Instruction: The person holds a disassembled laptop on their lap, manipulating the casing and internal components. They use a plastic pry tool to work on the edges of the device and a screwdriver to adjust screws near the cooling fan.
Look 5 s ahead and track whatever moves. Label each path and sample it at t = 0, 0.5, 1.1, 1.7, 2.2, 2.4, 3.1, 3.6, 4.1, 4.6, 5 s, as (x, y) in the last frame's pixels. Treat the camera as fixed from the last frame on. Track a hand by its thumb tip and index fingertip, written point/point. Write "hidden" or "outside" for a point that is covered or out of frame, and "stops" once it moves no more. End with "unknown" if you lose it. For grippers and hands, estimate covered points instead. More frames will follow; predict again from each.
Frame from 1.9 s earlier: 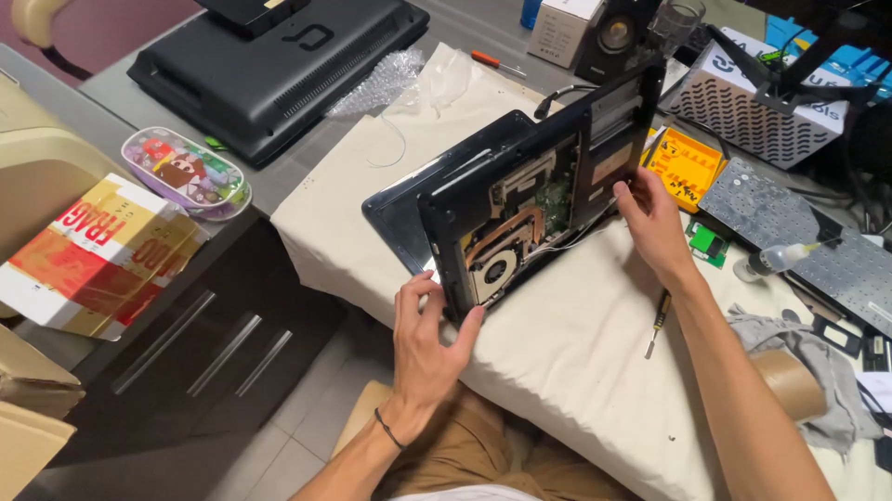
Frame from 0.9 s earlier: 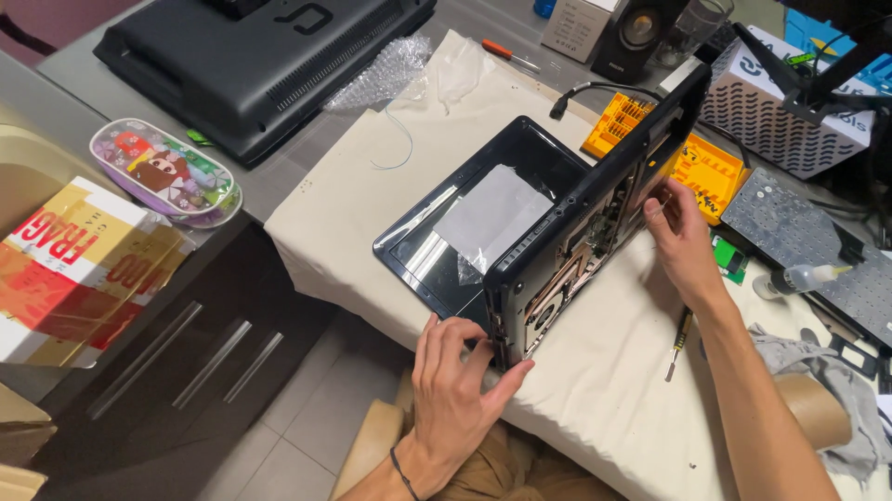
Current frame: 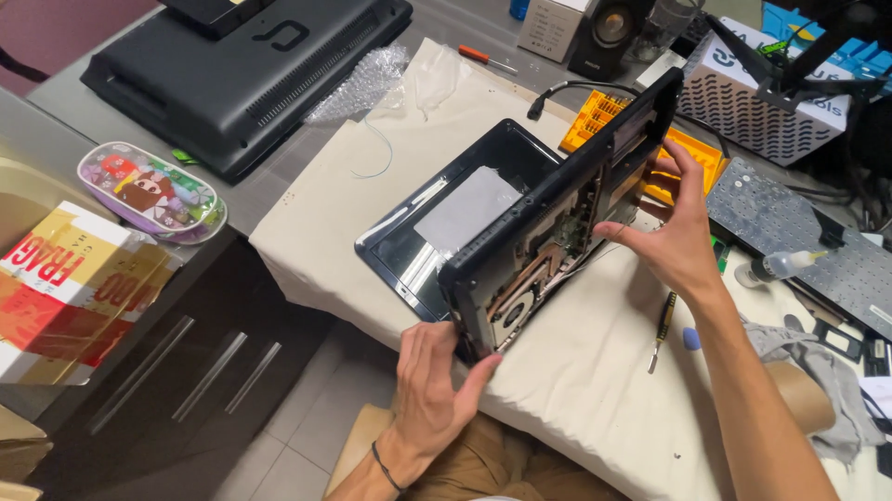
black disassembled laptop: (555, 225) (527, 220) (497, 222) stops
left hand: (499, 356)/(464, 331) (422, 316)/(388, 279) (380, 280)/(343, 255) (379, 276)/(346, 253) (378, 280)/(347, 259) stops
right hand: (597, 227)/(664, 139) (634, 230)/(656, 189) (626, 240)/(636, 221) (622, 243)/(632, 228) (623, 245)/(632, 229) (622, 248)/(632, 232) (631, 242)/(634, 227) (632, 249)/(635, 228) stops

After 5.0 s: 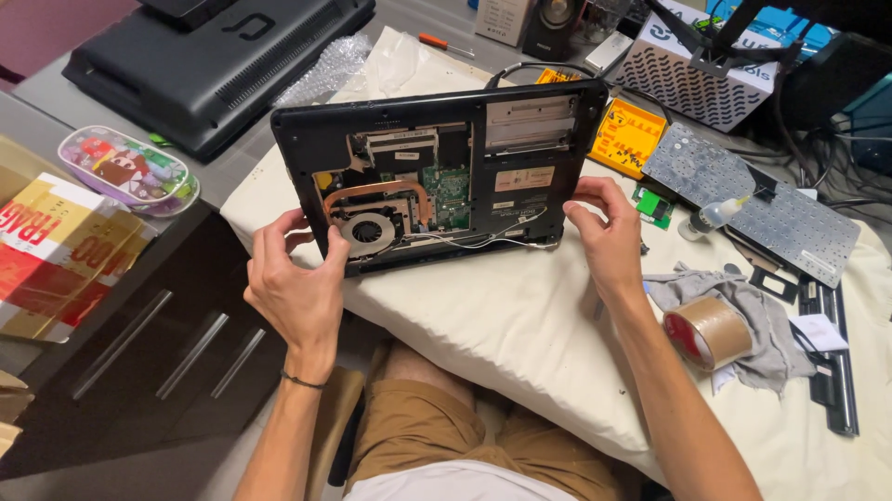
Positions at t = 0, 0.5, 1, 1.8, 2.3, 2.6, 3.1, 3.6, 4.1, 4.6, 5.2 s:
left hand: (333, 234)/(303, 214) (326, 228)/(298, 208) (275, 128)/(259, 97) (257, 122)/(259, 97) (291, 130)/(268, 101) (314, 134)/(269, 104) (302, 136)/(270, 114) (293, 133)/(270, 116) (338, 160)/(267, 115) (340, 163)/(266, 120) (288, 152)/(270, 114)
right hand: (568, 205)/(571, 183) (564, 205)/(570, 182) (474, 159)/(481, 133) (459, 168)/(483, 138) (463, 172)/(483, 140) (467, 170)/(486, 136) (434, 162)/(454, 98) (443, 148)/(452, 104) (443, 154)/(453, 102) (436, 154)/(450, 105) (437, 149)/(448, 100)

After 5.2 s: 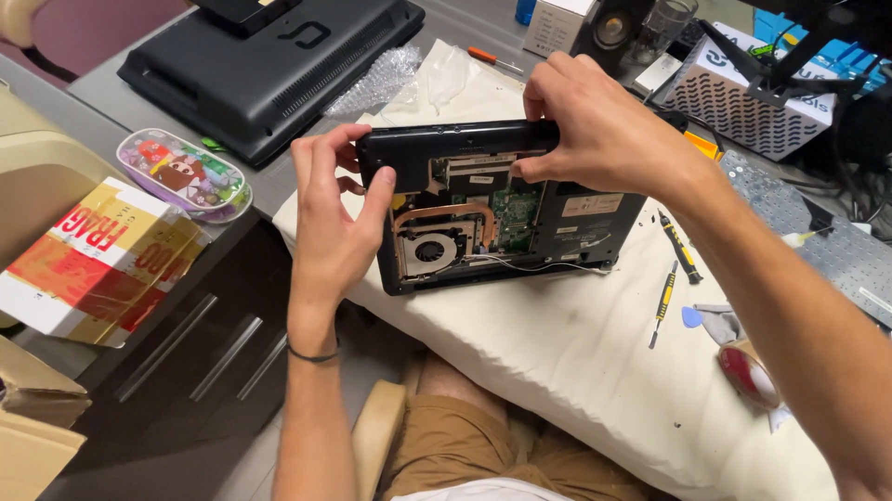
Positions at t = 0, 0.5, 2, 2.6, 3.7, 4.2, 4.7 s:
black disassembled laptop: (513, 205) (513, 204) (515, 201) (516, 200) (494, 204) stops
left hand: (385, 172)/(370, 133) (392, 206)/(370, 135) (404, 200)/(364, 137) (396, 200)/(368, 133) (363, 195)/(356, 140) (360, 192)/(355, 143) (349, 178)/(357, 144)

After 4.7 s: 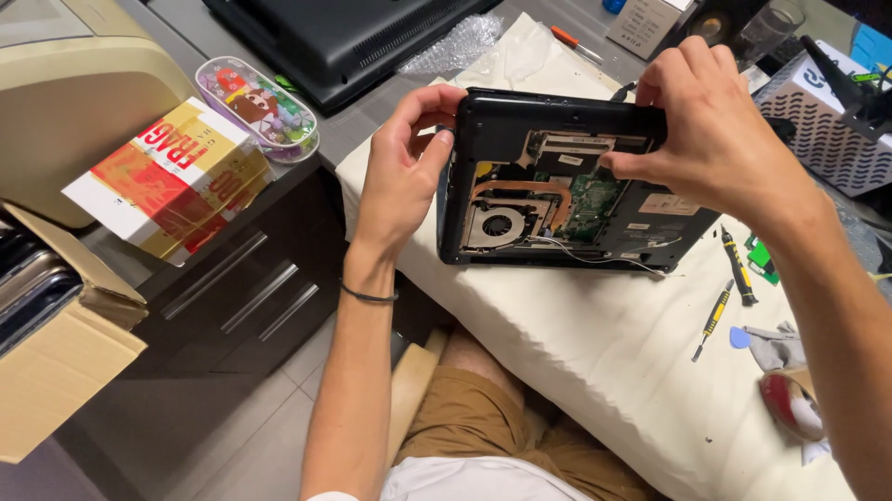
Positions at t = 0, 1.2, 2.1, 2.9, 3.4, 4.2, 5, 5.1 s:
left hand: (448, 132)/(465, 97) (450, 155)/(463, 107) (443, 153)/(456, 111) (443, 160)/(457, 111) (447, 159)/(457, 113) (446, 161)/(458, 116) (438, 162)/(453, 117) (434, 163)/(453, 119)
right hand: (611, 161)/(648, 112) (608, 163)/(644, 110) (471, 162)/(500, 100) (466, 168)/(496, 103) (467, 169)/(497, 102) (468, 172)/(498, 101) (465, 131)/(495, 101) (464, 133)/(498, 105)

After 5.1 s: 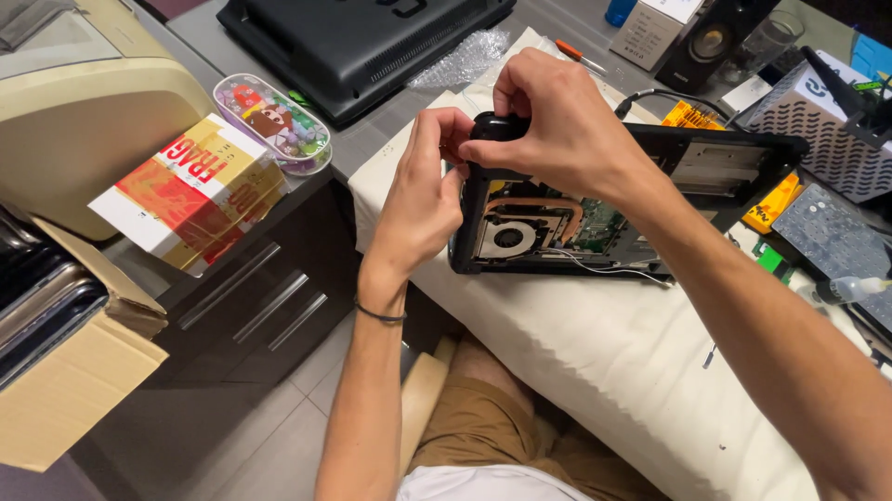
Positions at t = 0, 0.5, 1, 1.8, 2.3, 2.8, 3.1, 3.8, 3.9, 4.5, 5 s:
black disassembled laptop: (605, 200) (601, 202) (601, 202) (606, 204) (605, 198) (616, 204) (615, 203) (616, 209) (615, 208) (623, 215) (621, 213)
left hand: (449, 175)/(468, 132) (451, 175)/(467, 140) (445, 178)/(467, 142) (454, 148)/(460, 121) (478, 145)/(476, 114) (507, 153)/(478, 116) (507, 151)/(481, 119) (519, 164)/(480, 130) (524, 165)/(482, 135) (550, 174)/(532, 134) (556, 162)/(545, 133)
right hand: (477, 145)/(511, 118) (475, 145)/(508, 120) (483, 144)/(510, 121) (466, 139)/(507, 118) (518, 149)/(542, 113) (575, 173)/(599, 120) (574, 174)/(601, 121) (571, 186)/(619, 131) (570, 187)/(618, 135) (572, 194)/(612, 135) (588, 181)/(619, 135)

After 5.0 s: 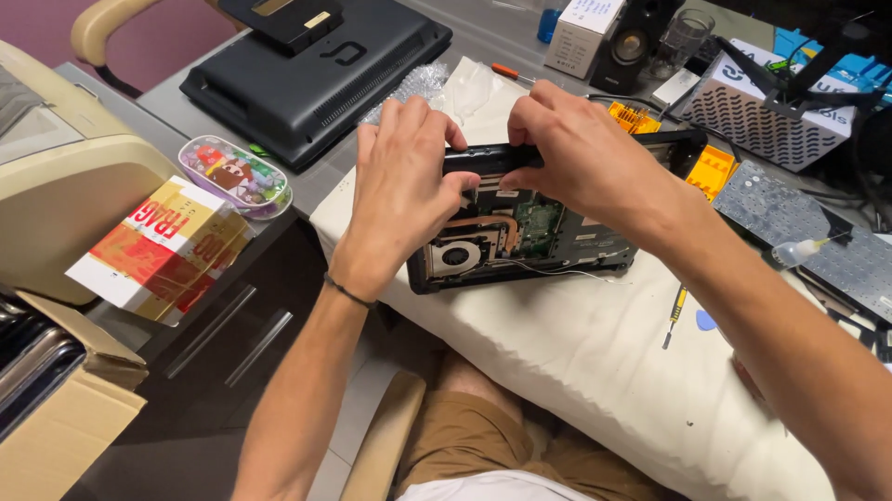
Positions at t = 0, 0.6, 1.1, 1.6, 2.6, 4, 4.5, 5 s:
left hand: (473, 174)/(456, 151) (471, 173)/(455, 155) (478, 186)/(450, 153) (461, 186)/(429, 159) (438, 177)/(398, 160) (420, 181)/(393, 159) (410, 229)/(397, 213) (414, 247)/(397, 238)
right hand: (509, 187)/(525, 144) (504, 189)/(525, 152) (522, 189)/(536, 147) (547, 183)/(570, 152) (647, 151)/(689, 127) (679, 148)/(709, 137) (655, 183)/(677, 179) (629, 224)/(648, 219)

